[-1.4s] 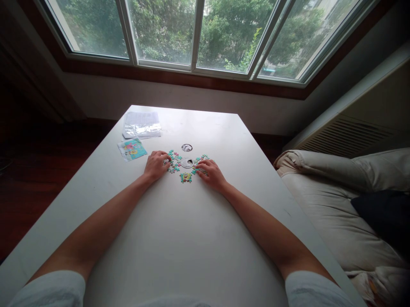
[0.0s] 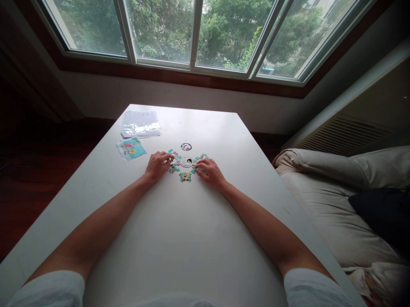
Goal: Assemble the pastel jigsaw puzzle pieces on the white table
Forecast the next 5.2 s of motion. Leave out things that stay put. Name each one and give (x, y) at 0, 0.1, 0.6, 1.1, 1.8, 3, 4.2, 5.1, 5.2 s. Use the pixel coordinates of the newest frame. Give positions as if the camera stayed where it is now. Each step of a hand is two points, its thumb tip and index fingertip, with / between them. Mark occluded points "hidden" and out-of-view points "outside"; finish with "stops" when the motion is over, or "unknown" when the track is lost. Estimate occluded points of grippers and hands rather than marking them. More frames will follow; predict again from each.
teal jigsaw piece: hidden hidden (170, 161) (179, 163) (188, 167) (190, 169) (189, 169) (194, 168) (195, 167)
left hand: (169, 161)/(174, 160) (169, 161)/(174, 160) (170, 162)/(174, 160) (179, 165)/(179, 163) (185, 169)/(187, 167) (188, 172)/(188, 169) (189, 172)/(188, 170) (186, 179)/(187, 176) (185, 179)/(187, 174)

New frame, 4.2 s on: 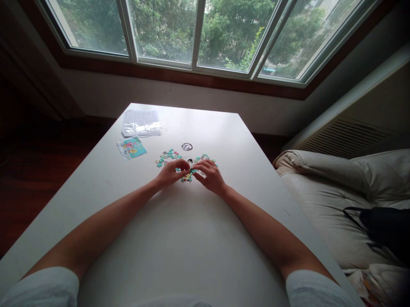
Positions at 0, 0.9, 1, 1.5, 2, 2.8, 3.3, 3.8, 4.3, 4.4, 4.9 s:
teal jigsaw piece: (191, 170) (196, 169) (197, 168) (198, 169) (195, 172) (192, 174) (191, 176) (191, 177) (191, 177) (191, 177) (192, 182)
left hand: (191, 172)/(190, 170) (187, 180)/(188, 176) (187, 180)/(188, 175) (187, 179)/(188, 174) stops
right hand: (193, 174)/(192, 170) (197, 169)/(198, 168) (197, 168)/(198, 166) (197, 168)/(196, 165) (196, 172)/(193, 169) (193, 175)/(194, 175) (193, 175)/(195, 177) (193, 175)/(195, 177) (193, 176)/(195, 177) (194, 174)/(195, 176) (204, 166)/(201, 162)

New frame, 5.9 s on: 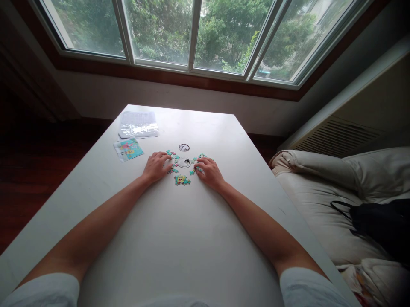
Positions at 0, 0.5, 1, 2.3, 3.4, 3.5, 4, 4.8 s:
multicolored jigsaw piece: hidden hidden hidden hidden hidden hidden (167, 163) (181, 165)
left hand: (171, 164)/(172, 159) (171, 164)/(172, 162) (174, 166)/(175, 167) (183, 183)/(185, 178) (170, 162)/(174, 163) (164, 159)/(168, 159) (167, 164)/(169, 163) (180, 167)/(180, 164)
right hand: (197, 170)/(194, 168) (197, 171)/(195, 171) (196, 171)/(195, 171) (196, 167)/(195, 165) (200, 169)/(197, 167) (200, 169)/(197, 167) (206, 164)/(202, 163) (194, 170)/(192, 171)

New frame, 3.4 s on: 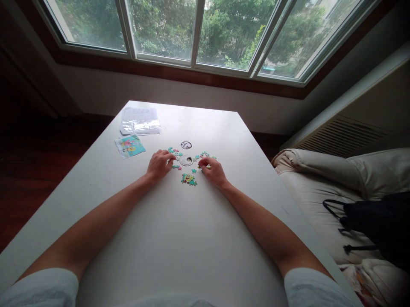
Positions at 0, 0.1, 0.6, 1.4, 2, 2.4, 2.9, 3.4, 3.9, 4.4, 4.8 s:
partly assembled jigsaw section: (188, 179) (188, 179) (188, 179) (188, 179) (188, 179) (188, 179) (189, 173) (185, 172) stops
multicolored jigsaw piece: hidden hidden (170, 160) (183, 162) (190, 165) (192, 166) (194, 168) (187, 176) stops
left hand: (172, 160)/(176, 161) (166, 156)/(170, 156) (169, 162)/(171, 161) (182, 164)/(183, 161) (190, 169)/(188, 163) (190, 170)/(187, 170) (185, 173)/(185, 173) (182, 169)/(183, 170) stops
right hand: (203, 166)/(200, 165) (203, 166)/(199, 165) (209, 162)/(205, 161) (197, 168)/(194, 168) (194, 168)/(192, 167) (195, 167)/(194, 166) (197, 168)/(196, 166) (192, 177)/(187, 176) (189, 179)/(190, 179) (193, 177)/(190, 176) (194, 176)/(192, 176)

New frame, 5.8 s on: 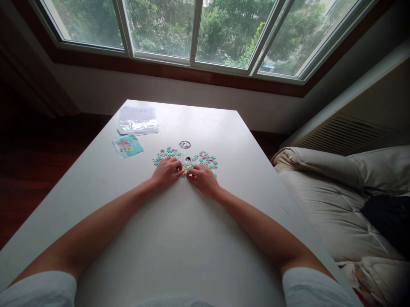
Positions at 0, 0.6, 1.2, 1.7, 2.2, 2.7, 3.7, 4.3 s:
partly assembled jigsaw section: (185, 171) (185, 171) (186, 170) (185, 170) (186, 169) (186, 170) (188, 170) (191, 177)
left hand: (182, 171)/(181, 172) (184, 173)/(183, 171) (184, 173)/(182, 171) (184, 173)/(182, 172) (185, 173)/(182, 172) (185, 174)/(182, 172) (185, 174)/(187, 176) (186, 182)/(190, 183)
right hand: (189, 177)/(187, 177) (190, 177)/(189, 177) (190, 176)/(191, 176) (190, 177)/(191, 176) (190, 175)/(191, 175) (189, 175)/(192, 177) (204, 161)/(204, 165) (219, 153)/(217, 155)

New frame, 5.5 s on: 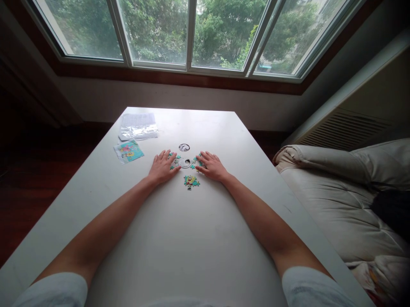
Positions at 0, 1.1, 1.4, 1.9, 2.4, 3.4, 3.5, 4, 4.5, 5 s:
left hand: (180, 167)/(177, 155) (173, 164)/(174, 158) (177, 168)/(177, 156) (176, 168)/(178, 156) (177, 171)/(179, 160) (164, 157)/(169, 153) (162, 156)/(168, 152) (160, 156)/(167, 151) (162, 159)/(167, 156) (166, 161)/(168, 157)
right hand: (197, 167)/(196, 157) (196, 171)/(195, 164) (194, 171)/(195, 161) (195, 170)/(194, 160) (205, 162)/(202, 160) (198, 166)/(196, 166) stops

